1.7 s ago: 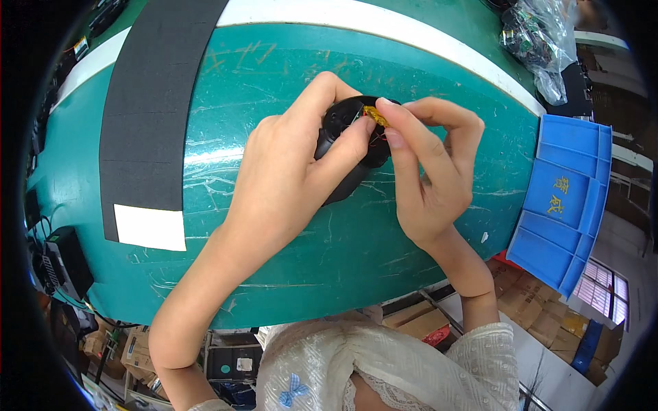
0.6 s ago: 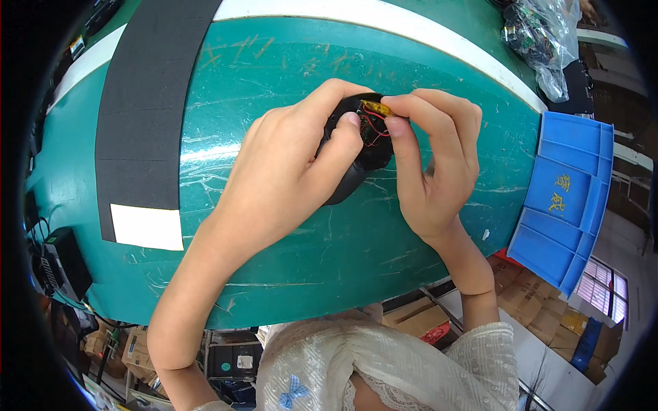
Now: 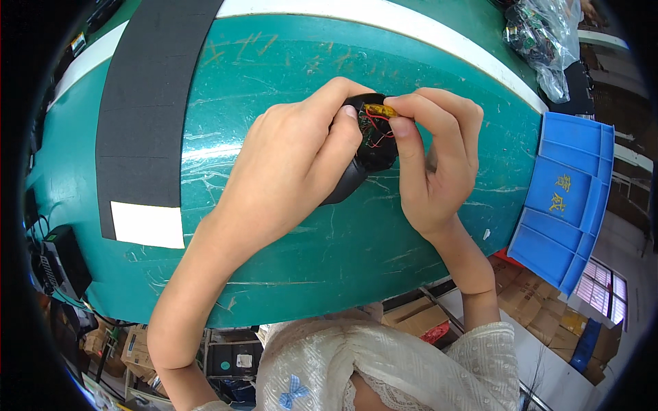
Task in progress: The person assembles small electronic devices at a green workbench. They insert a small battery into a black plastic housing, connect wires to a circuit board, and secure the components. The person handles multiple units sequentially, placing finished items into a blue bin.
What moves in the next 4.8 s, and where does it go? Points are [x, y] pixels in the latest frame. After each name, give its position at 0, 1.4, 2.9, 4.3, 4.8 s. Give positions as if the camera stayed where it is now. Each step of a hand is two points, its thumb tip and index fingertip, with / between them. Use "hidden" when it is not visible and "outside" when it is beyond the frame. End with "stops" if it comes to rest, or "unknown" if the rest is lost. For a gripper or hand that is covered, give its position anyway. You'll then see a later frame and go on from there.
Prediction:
small silver battery with yellow tape: [381, 110] [360, 106] [381, 105] [371, 101] [375, 109]
left hand: [343, 112]/[357, 108] [346, 110]/[347, 105] [344, 106]/[351, 95] [337, 95]/[354, 90] [336, 99]/[337, 105]
right hand: [393, 117]/[393, 103] [370, 125]/[373, 93] [372, 114]/[350, 73] [418, 105]/[406, 70] [398, 124]/[373, 108]

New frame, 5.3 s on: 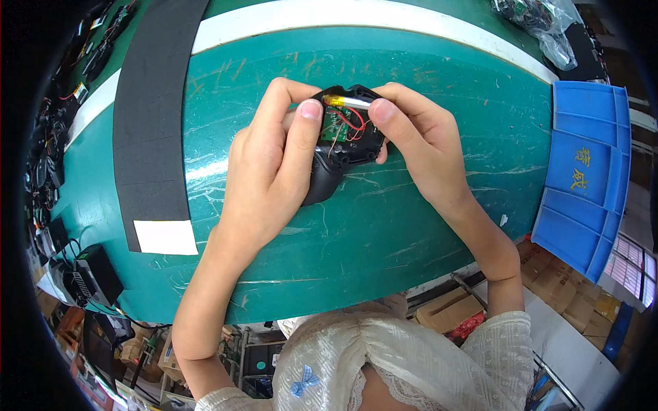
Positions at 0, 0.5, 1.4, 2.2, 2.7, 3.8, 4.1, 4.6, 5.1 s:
black plastic device housing: [337, 144] [349, 125] [539, 273] [608, 278] [590, 187] [603, 196] [601, 191] hidden hidden
small silver battery with yellow tape: [347, 102] [367, 85] [557, 256] [619, 266] [595, 175] [610, 181] hidden hidden hidden
left hand: [308, 104]/[310, 96] [347, 173]/[321, 88] [519, 311]/[567, 298] [430, 164]/[436, 129] [431, 171]/[440, 138] [426, 171]/[432, 135] [433, 169]/[441, 135] [439, 154]/[443, 115] outside
right hand: [373, 106]/[353, 107] [393, 91]/[369, 83] [551, 242]/[542, 230] [629, 266]/[615, 258] [603, 168]/[593, 171] [620, 175]/[606, 174] [614, 168]/[600, 170] [577, 170]/[570, 170] [577, 175]/[571, 174]

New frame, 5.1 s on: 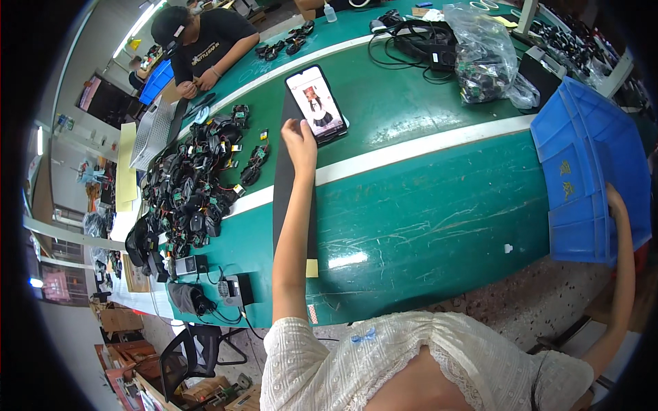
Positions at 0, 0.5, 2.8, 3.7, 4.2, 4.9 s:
black plastic device housing: [254, 164] [254, 164] [249, 149] [374, 227] [380, 212] [380, 213]
small silver battery with yellow tape: [264, 135] [264, 135] [265, 104] [378, 197] [393, 184] [393, 182]
left hand: [303, 122]/[292, 120] [304, 116]/[301, 116] [261, 141]/[228, 121] [392, 229]/[368, 197] [367, 214]/[363, 203] [366, 215]/[363, 205]
right hand: [594, 183]/[593, 185] [604, 171]/[607, 178] [581, 195]/[574, 173] [386, 208]/[381, 193] [397, 196]/[390, 191] [398, 195]/[390, 190]

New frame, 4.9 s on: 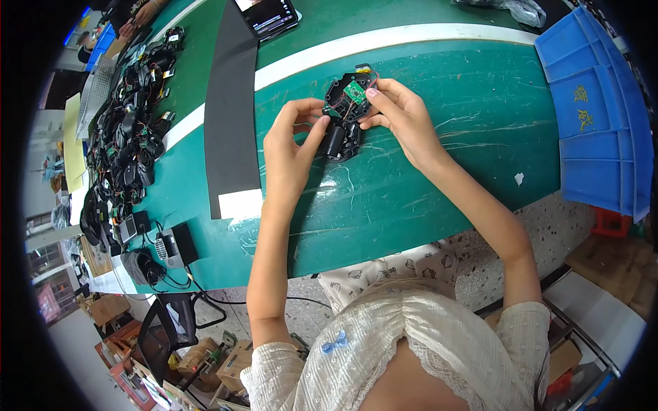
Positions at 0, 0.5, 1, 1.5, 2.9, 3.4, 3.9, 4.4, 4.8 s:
black plastic device housing: [345, 115] [347, 120] [345, 135] [351, 145] [349, 141] [349, 144] [350, 140] [355, 138] [345, 132]
left hand: [325, 120]/[321, 106] [327, 120]/[326, 106] [338, 124]/[337, 110] [348, 126]/[347, 119] [286, 63]/[295, 65] [264, 11]/[246, 15] [333, 100]/[302, 76] [370, 153]/[347, 111] [364, 148]/[335, 108]
right hand: [371, 90]/[359, 87] [371, 97]/[381, 84] [355, 129]/[358, 104] [359, 126]/[361, 113] [362, 120]/[363, 109] [362, 126]/[359, 114] [360, 119]/[359, 109] [359, 116]/[357, 105] [361, 134]/[359, 120]

